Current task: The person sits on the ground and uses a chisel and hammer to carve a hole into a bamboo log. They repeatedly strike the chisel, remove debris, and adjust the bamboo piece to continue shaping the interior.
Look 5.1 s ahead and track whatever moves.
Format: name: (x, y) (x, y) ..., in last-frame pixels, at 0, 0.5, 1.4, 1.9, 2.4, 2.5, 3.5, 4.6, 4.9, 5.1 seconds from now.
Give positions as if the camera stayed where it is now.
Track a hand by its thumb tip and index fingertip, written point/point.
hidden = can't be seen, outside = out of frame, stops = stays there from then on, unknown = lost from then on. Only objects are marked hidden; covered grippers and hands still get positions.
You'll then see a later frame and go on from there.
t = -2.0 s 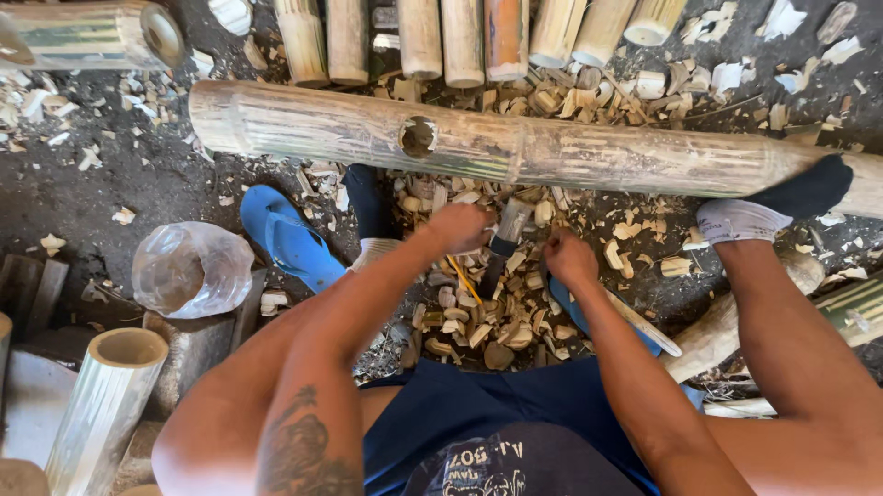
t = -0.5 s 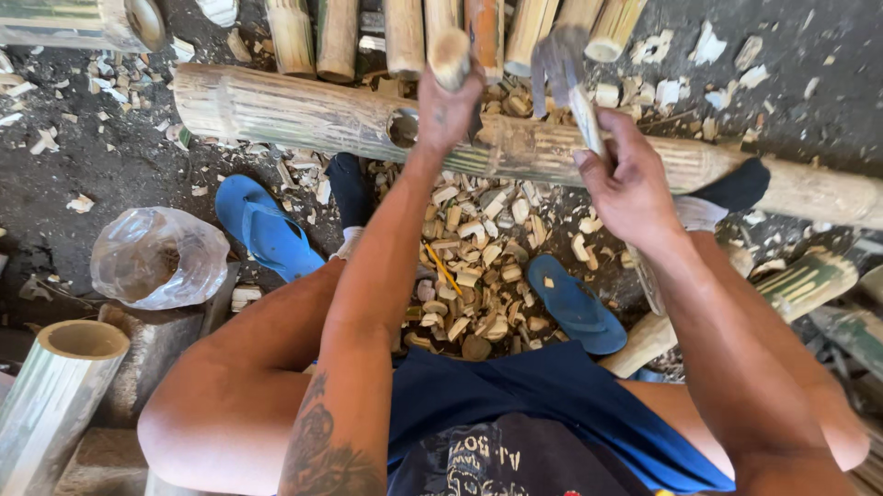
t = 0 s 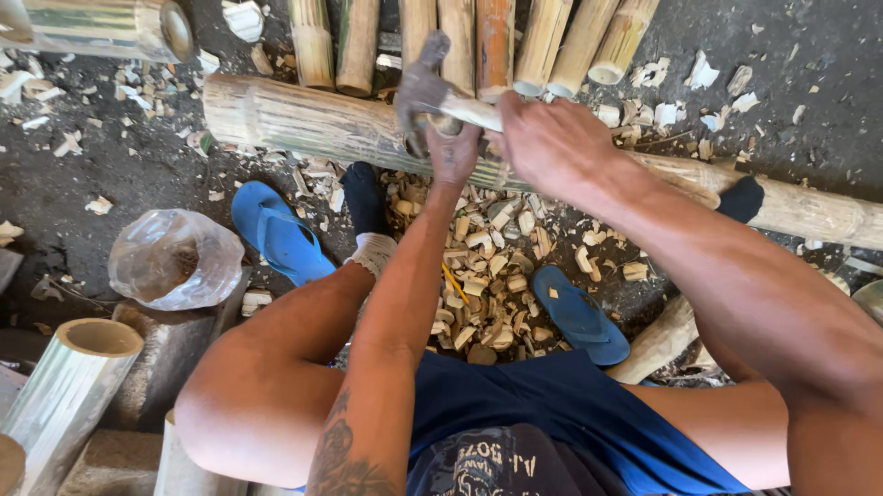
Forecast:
wooden-handled chisel: (446, 127) (428, 134) (425, 121) (418, 122) (434, 141) (439, 137) (468, 96) (581, 126) (609, 160) (607, 164)
claw hammer: (476, 113) (439, 120) (437, 104) (408, 103) (597, 186) (593, 191) (579, 191) (810, 277) (644, 254) (814, 230)
long bamboo log with a carved hole: (531, 160) (531, 160) (531, 160) (531, 160) (551, 181) (552, 177) (543, 189) stops
left hand: (482, 108)/(476, 99) (462, 117)/(440, 103) (438, 104)/(435, 93) (443, 119)/(436, 111) (440, 117)/(439, 123) (445, 119)/(443, 125) (481, 63)/(451, 60) (595, 157)/(600, 101) (599, 192)/(624, 147) (592, 191)/(621, 147)
right hand: (498, 125)/(515, 106) (473, 129)/(476, 104) (475, 113)/(467, 91) (455, 106)/(429, 70) (587, 191)/(600, 167) (577, 185)/(584, 183) (569, 186)/(566, 188) (855, 243)/(831, 255) (680, 231)/(681, 228) (762, 237)/(783, 214)

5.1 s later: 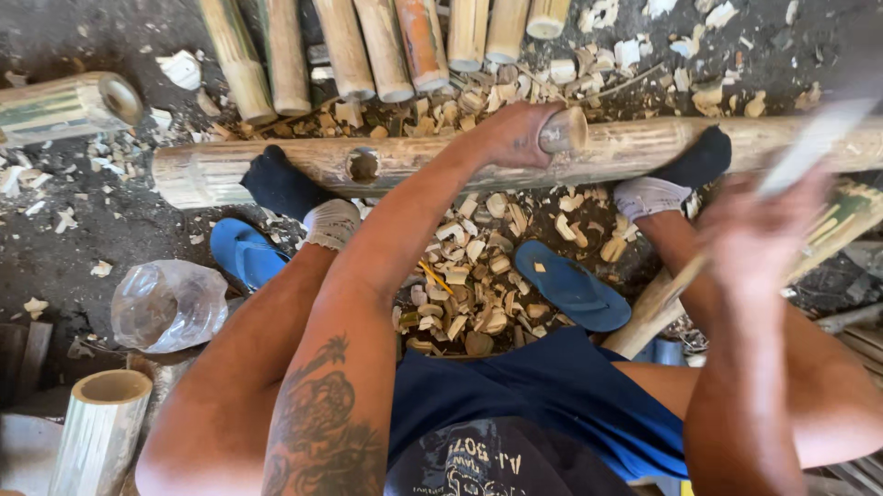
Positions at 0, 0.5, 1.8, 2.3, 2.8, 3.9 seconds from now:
wooden-handled chisel: (555, 134) (539, 135) (530, 136) (530, 128) (524, 99) (396, 98)
claw hammer: (780, 179) (768, 185) (571, 189) (583, 202) (569, 204) (559, 162)
left hand: (543, 167)/(568, 112) (536, 168)/(553, 118) (536, 169)/(549, 124) (537, 164)/(540, 116) (542, 116)/(526, 64) (415, 82)/(399, 67)
right hand: (724, 194)/(743, 165) (761, 172)/(747, 159) (591, 192)/(598, 186) (573, 210)/(576, 202) (557, 210)/(559, 205) (545, 167)/(547, 168)

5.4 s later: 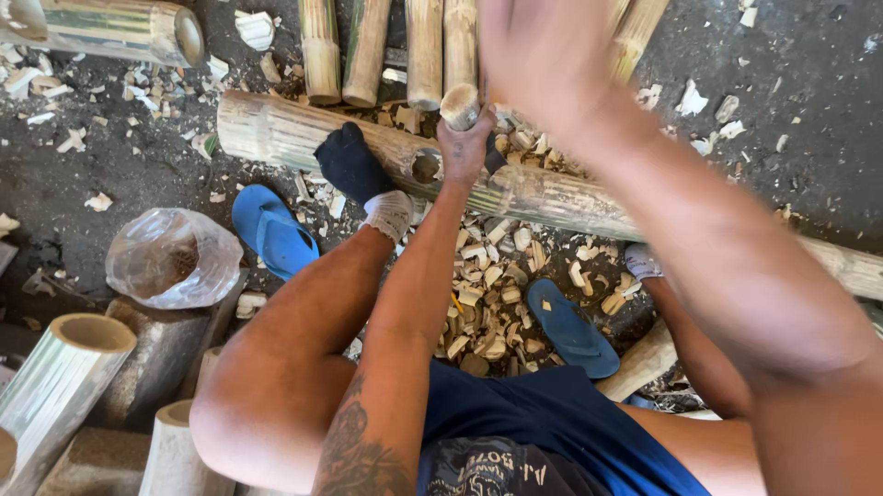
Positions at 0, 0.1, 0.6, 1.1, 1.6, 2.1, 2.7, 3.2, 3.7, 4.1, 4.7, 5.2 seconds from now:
wooden-handled chisel: (466, 121) (464, 120) (501, 113) (589, 123) (592, 151) (614, 176) (606, 178) (595, 173) (591, 166) (545, 194) (566, 181) (578, 112)
claw hammer: (497, 117) (487, 109) (612, 233) (654, 259) (787, 325) (801, 258) (819, 320) (832, 296) (830, 268) (603, 236) (598, 261) (594, 257)
left hand: (490, 109)/(485, 103) (490, 112)/(478, 101) (520, 99)/(516, 104) (618, 133)/(604, 74) (606, 179)/(614, 131) (599, 202)/(618, 171) (594, 205)/(614, 178) (584, 202)/(605, 173) (583, 201)/(602, 168) (536, 210)/(553, 166) (577, 190)/(578, 155) (617, 124)/(588, 73)
right hand: outside/(513, 3) (526, 132)/(524, 93) (601, 239)/(603, 234) (639, 261)/(640, 259) (834, 282)/(850, 276) (770, 269)/(777, 257) (821, 255)/(836, 250) (820, 255)/(828, 240) (766, 257)/(782, 246) (591, 251)/(601, 240) (593, 269)/(592, 263) (577, 259)/(582, 255)

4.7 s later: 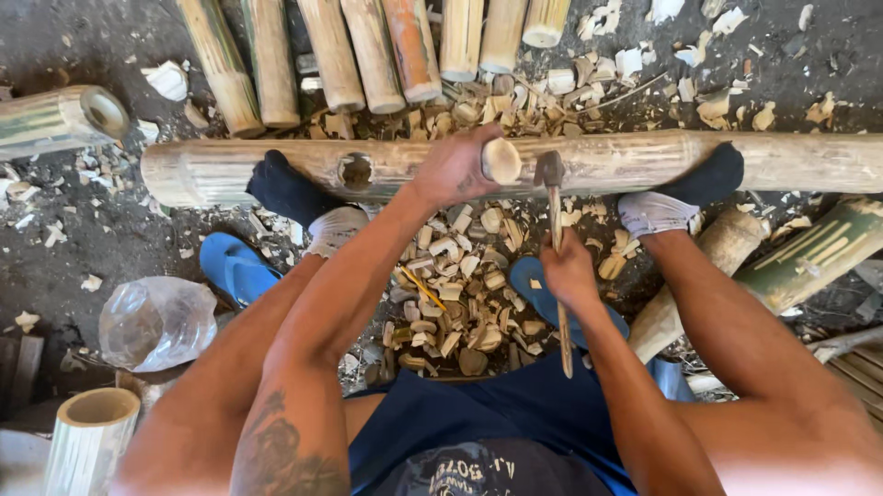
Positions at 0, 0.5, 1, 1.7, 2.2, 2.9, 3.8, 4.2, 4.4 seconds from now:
wooden-handled chisel: (493, 163) (474, 87) (367, 158) (361, 159) (366, 157) (368, 158) (384, 166) (487, 143) (473, 101)
claw hammer: (556, 237) (553, 233) (543, 229) (530, 208) (356, 166) (280, 154) (550, 234) (545, 236) (565, 253)
left hand: (507, 170)/(500, 130) (517, 92)/(475, 38) (367, 139)/(348, 125) (377, 133)/(365, 129) (390, 135)/(370, 129) (390, 143)/(379, 134) (394, 150)/(387, 138) (516, 173)/(504, 108) (511, 92)/(476, 34)
right hand: (551, 247)/(551, 240) (534, 238)/(540, 233) (528, 236)/(534, 230) (516, 213)/(517, 214) (402, 180)/(392, 139) (351, 179)/(330, 132) (540, 239)/(539, 232) (533, 244)/(534, 241) (551, 256)/(553, 250)

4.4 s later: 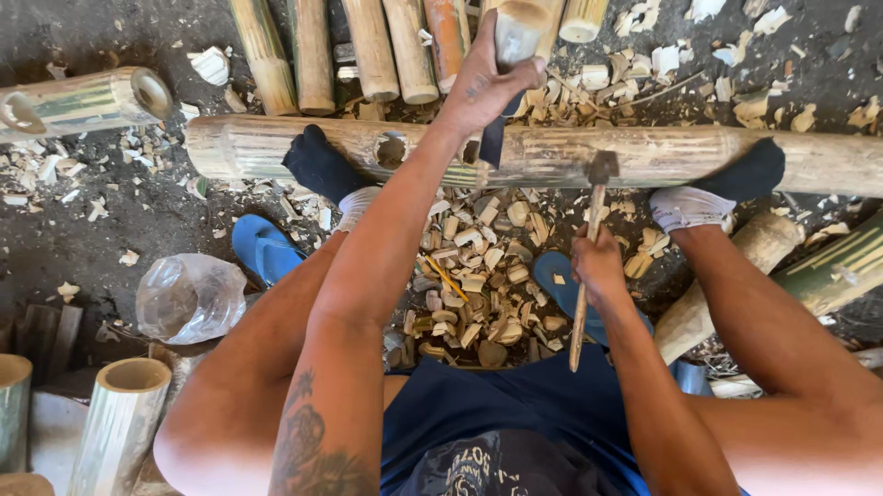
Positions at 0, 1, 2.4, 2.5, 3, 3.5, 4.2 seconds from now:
wooden-handled chisel: (506, 80) (570, 151) (579, 147) (573, 144) (502, 143) (542, 88) (564, 127)
claw hammer: (590, 238) (792, 224) (636, 208) (747, 219) (591, 218) (718, 230) (832, 204)
left hand: (546, 69)/(512, 13) (564, 188)/(591, 124) (562, 184)/(582, 145) (561, 181)/(582, 140) (507, 163)/(515, 122) (572, 110)/(565, 49) (566, 158)/(582, 106)
right hand: (576, 242)/(579, 236) (748, 229)/(765, 211) (622, 234)/(633, 221) (705, 238)/(720, 215) (584, 248)/(595, 234) (693, 239)/(702, 234) (818, 213)/(804, 205)

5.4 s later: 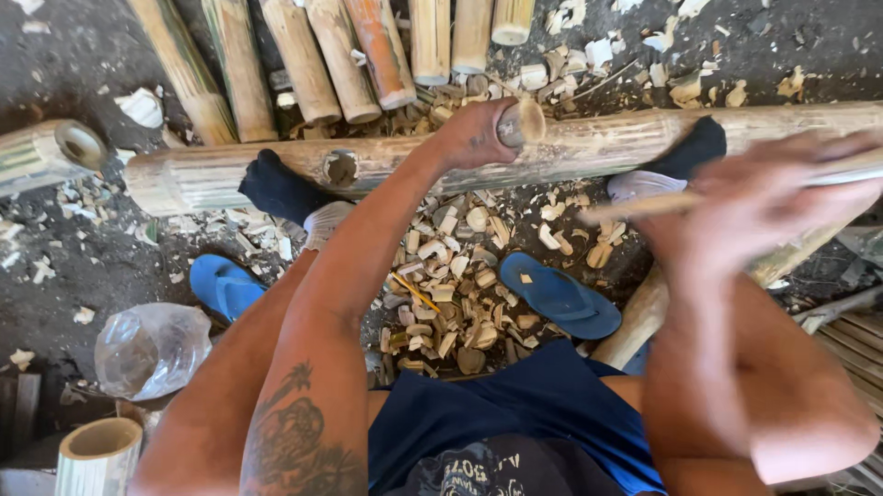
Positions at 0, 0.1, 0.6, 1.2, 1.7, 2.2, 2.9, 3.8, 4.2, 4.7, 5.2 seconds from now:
wooden-handled chisel: (510, 127) (518, 122) (471, 104) (476, 102) (465, 83) (488, 92) (532, 125) (537, 113) (532, 125) (475, 117) (479, 75)
claw hammer: (786, 182) (555, 170) (579, 214) (568, 231) (566, 238) (572, 240) (588, 186) (739, 182) (787, 172) (587, 207) (588, 216)
left hand: (511, 162)/(520, 114) (499, 167)/(507, 122) (496, 126)/(473, 85) (488, 30)/(467, 30) (502, 76)/(482, 28) (517, 99)/(502, 36) (540, 151)/(546, 90) (531, 151)/(541, 112) (530, 157)/(544, 111) (514, 154)/(504, 101) (520, 86)/(482, 19)
right hand: (704, 151)/(716, 123) (578, 202)/(582, 184) (567, 231)/(569, 224) (557, 243)/(556, 239) (552, 249)/(555, 245) (560, 250)/(560, 244) (585, 204)/(585, 183) (630, 177)/(637, 165) (685, 179)/(690, 162) (579, 221)/(580, 213) (571, 225)/(575, 219)

